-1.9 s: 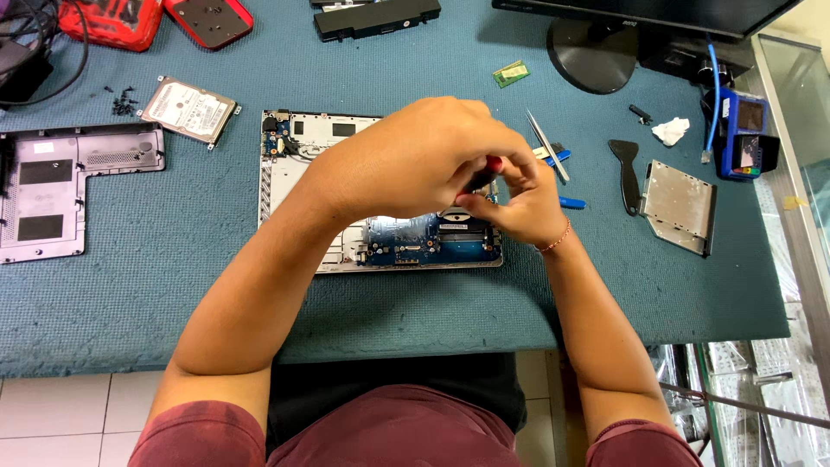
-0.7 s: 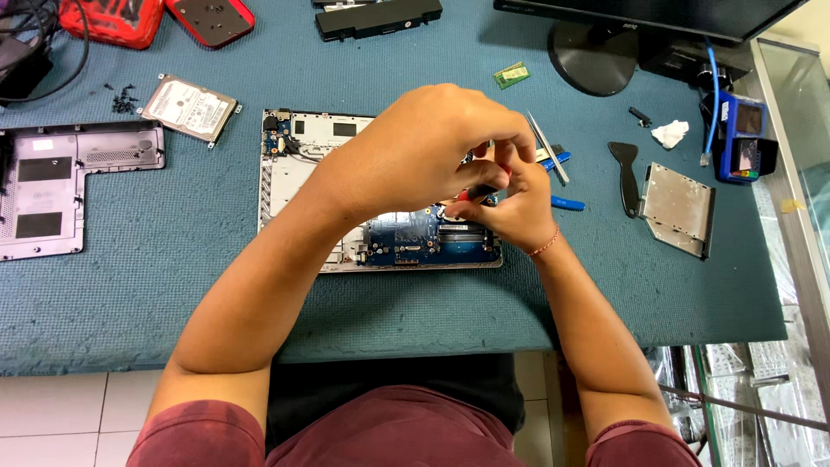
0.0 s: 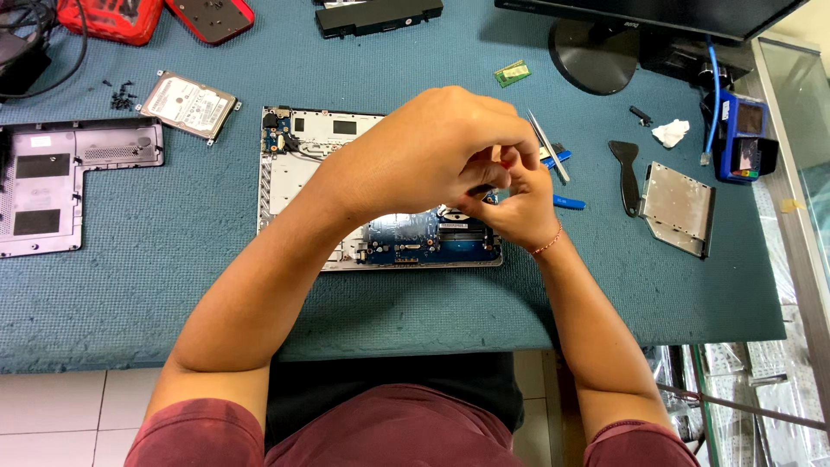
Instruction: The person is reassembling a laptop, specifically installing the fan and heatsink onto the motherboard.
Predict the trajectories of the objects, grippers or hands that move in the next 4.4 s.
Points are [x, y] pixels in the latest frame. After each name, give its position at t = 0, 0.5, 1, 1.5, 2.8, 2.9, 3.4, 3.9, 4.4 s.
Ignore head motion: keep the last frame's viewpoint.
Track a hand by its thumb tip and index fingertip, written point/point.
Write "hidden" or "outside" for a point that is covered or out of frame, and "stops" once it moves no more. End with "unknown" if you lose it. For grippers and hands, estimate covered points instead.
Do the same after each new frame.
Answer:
red and black screwdriver: [484, 188] [484, 184] [478, 190] [482, 187] [486, 174] [486, 172] [482, 181] [484, 190] [488, 180]
left hand: [497, 161]/[526, 171] [472, 175]/[512, 186] [453, 194]/[500, 192] [494, 160]/[508, 168] [489, 164]/[506, 169] [505, 173]/[503, 166] [472, 191]/[510, 183] [488, 167]/[506, 175] [481, 154]/[508, 157]
right hand: [457, 195]/[475, 184] [458, 205]/[466, 189] [455, 206]/[461, 203] [442, 210]/[467, 185] [469, 197]/[485, 188] [462, 198]/[477, 191] [463, 201]/[477, 190] [444, 210]/[469, 194] [459, 196]/[478, 190]

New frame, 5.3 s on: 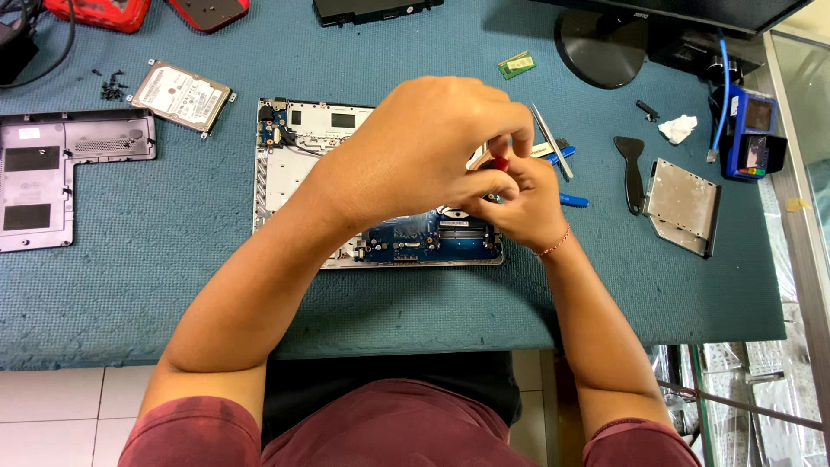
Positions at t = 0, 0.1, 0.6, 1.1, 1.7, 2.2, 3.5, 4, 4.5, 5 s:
red and black screwdriver: [492, 166] [482, 187] [485, 173] [486, 180] [540, 182] [542, 185] [526, 190] [539, 169] [531, 186] [540, 181]
left hand: [506, 175]/[508, 157] [504, 172]/[511, 164] [480, 161]/[513, 169] [493, 163]/[515, 174] [553, 157]/[583, 163] [555, 158]/[581, 167] [543, 168]/[577, 172] [563, 182]/[574, 168] [514, 171]/[568, 192] [548, 182]/[578, 179]
right hand: [456, 196]/[472, 187] [449, 202]/[475, 193] [465, 194]/[474, 163] [453, 203]/[486, 169] [515, 189]/[522, 185] [508, 186]/[517, 186] [505, 196]/[501, 187] [498, 188]/[533, 198] [508, 193]/[520, 179] [507, 192]/[521, 178]

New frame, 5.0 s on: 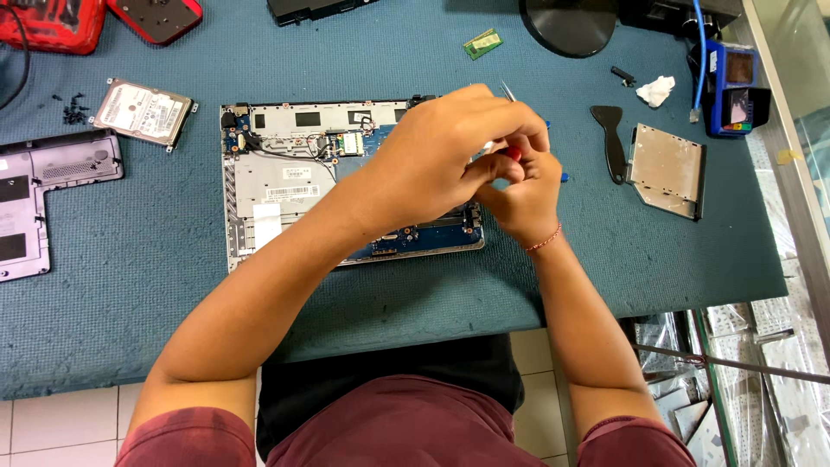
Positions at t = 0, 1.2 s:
left hand: [504, 158]/[531, 150] [494, 142]/[531, 156]
right hand: [477, 173]/[488, 158] [473, 177]/[474, 173]

